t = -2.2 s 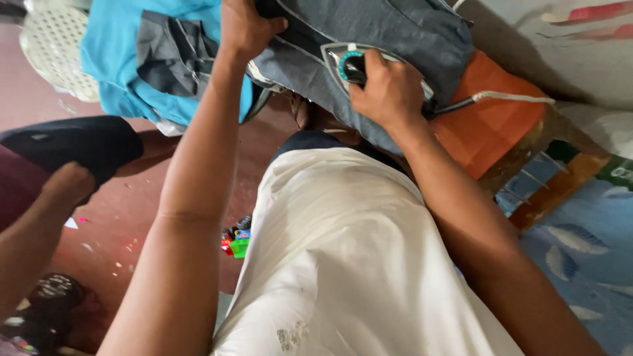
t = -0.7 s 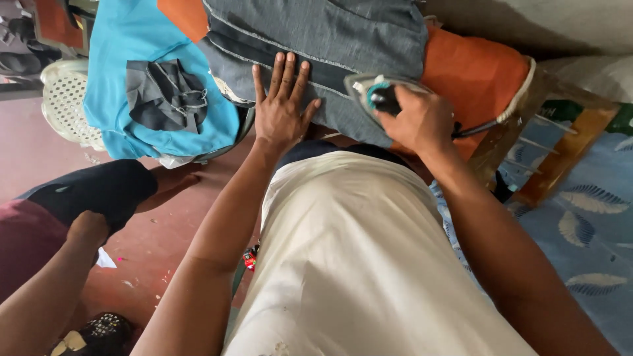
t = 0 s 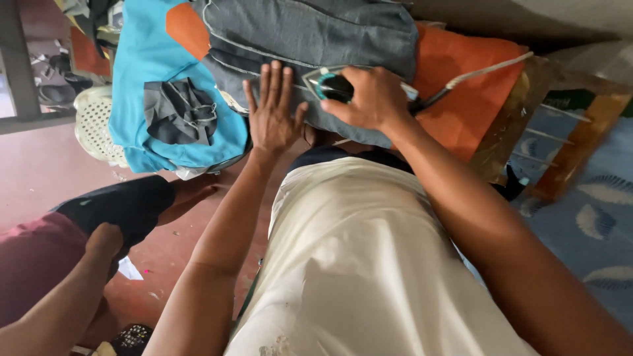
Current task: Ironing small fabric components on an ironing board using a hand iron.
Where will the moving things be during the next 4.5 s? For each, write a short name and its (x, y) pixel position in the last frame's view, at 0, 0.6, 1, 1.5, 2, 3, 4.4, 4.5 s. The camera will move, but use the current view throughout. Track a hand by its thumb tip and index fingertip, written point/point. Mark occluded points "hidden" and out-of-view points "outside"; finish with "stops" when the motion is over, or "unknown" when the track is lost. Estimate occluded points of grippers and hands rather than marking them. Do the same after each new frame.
black and steel clothes iron with teal dial: (356, 91) (376, 110) (338, 98) (288, 78) (240, 55) (211, 52) (321, 83) (314, 81)
gray garment with dark stripe and cream embroidery: (312, 54) (314, 62) (305, 60) (303, 51) (287, 47) (269, 42) hidden hidden
left hand: (306, 102)/(287, 68) (236, 54)/(211, 43) (237, 49)/(211, 52) (235, 49)/(220, 50) (216, 47)/(208, 53) (184, 64)/(175, 50) unknown
right hand: (326, 101)/(338, 84) (354, 112)/(371, 101) (319, 99)/(330, 85) (272, 82)/(283, 65) (223, 56)/(241, 41) (192, 54)/(220, 45) (308, 90)/(320, 71) (301, 87)/(314, 69)

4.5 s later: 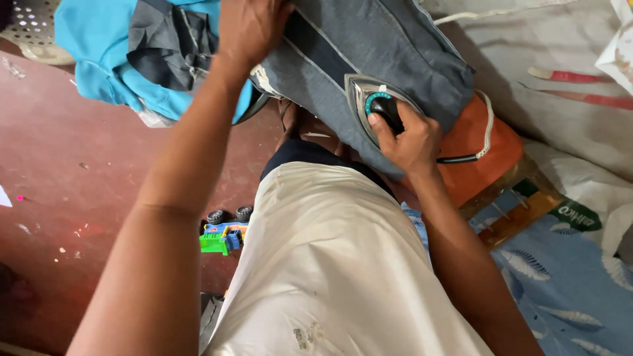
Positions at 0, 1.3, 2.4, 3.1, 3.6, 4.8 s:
black and steel clothes iron with teal dial: (386, 115) (291, 44) (283, 13) (347, 91) (383, 123) (457, 189)
right hand: (373, 116)/(387, 101) (288, 25)/(316, 22) (287, 6)/outside (339, 88)/(363, 77) (369, 119)/(388, 111) (442, 176)/(461, 181)

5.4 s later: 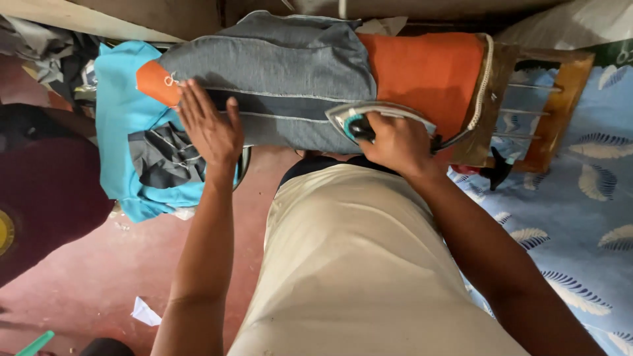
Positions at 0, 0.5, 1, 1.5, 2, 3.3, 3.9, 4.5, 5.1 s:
black and steel clothes iron with teal dial: (381, 127) (341, 111) (346, 110) (436, 137) (566, 111) (532, 117) stops
gray garment with dark stripe and cream embroidery: (277, 84) (277, 84) (277, 84) (277, 84) (277, 84) (253, 88) (245, 87) (244, 96) (253, 103)
left hand: (233, 98)/(191, 81) (239, 91)/(188, 80) (189, 90)/(150, 86) (172, 102)/(144, 104) (214, 150)/(208, 149) (184, 138)/(178, 141) (217, 110)/(201, 90) (228, 53)/(207, 28) (153, 97)/(140, 84)
right hand: (363, 138)/(376, 124) (322, 123)/(336, 111) (329, 123)/(341, 106) (422, 139)/(436, 122) (549, 95)/(592, 86) (336, 135)/(338, 131) (335, 74)/(349, 56) (302, 93)/(308, 54) (330, 126)/(324, 93)

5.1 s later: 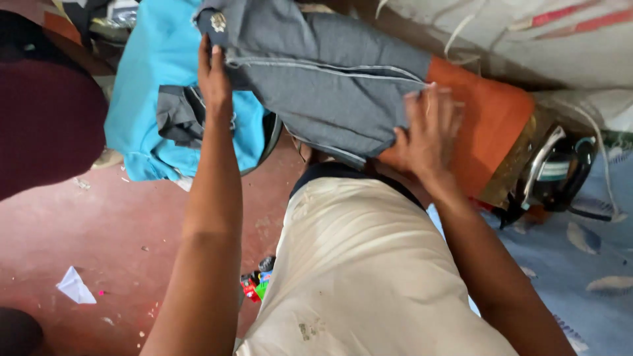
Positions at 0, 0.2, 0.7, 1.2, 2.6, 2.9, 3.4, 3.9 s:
gray garment with dark stripe and cream embroidery: (321, 84) (323, 79) (306, 71) (337, 82) (347, 83) stops
red spray bottle with black trigger head: (493, 210) (493, 210) (493, 210) (493, 210) (493, 210) (492, 207) (513, 196) (459, 141)
left hand: (220, 47)/(206, 29) (219, 57)/(214, 58) (232, 55)/(211, 33) (301, 89)/(304, 59) (389, 134)/(402, 113) (388, 130)/(395, 106) (330, 92)/(316, 68) (306, 83)/(288, 63)
right hand: (395, 127)/(407, 94) (391, 141)/(377, 118) (359, 148)/(356, 116) (383, 152)/(392, 119) (511, 221)/(522, 210) (502, 212)/(503, 217) (509, 167)/(512, 156) (414, 111)/(434, 118)

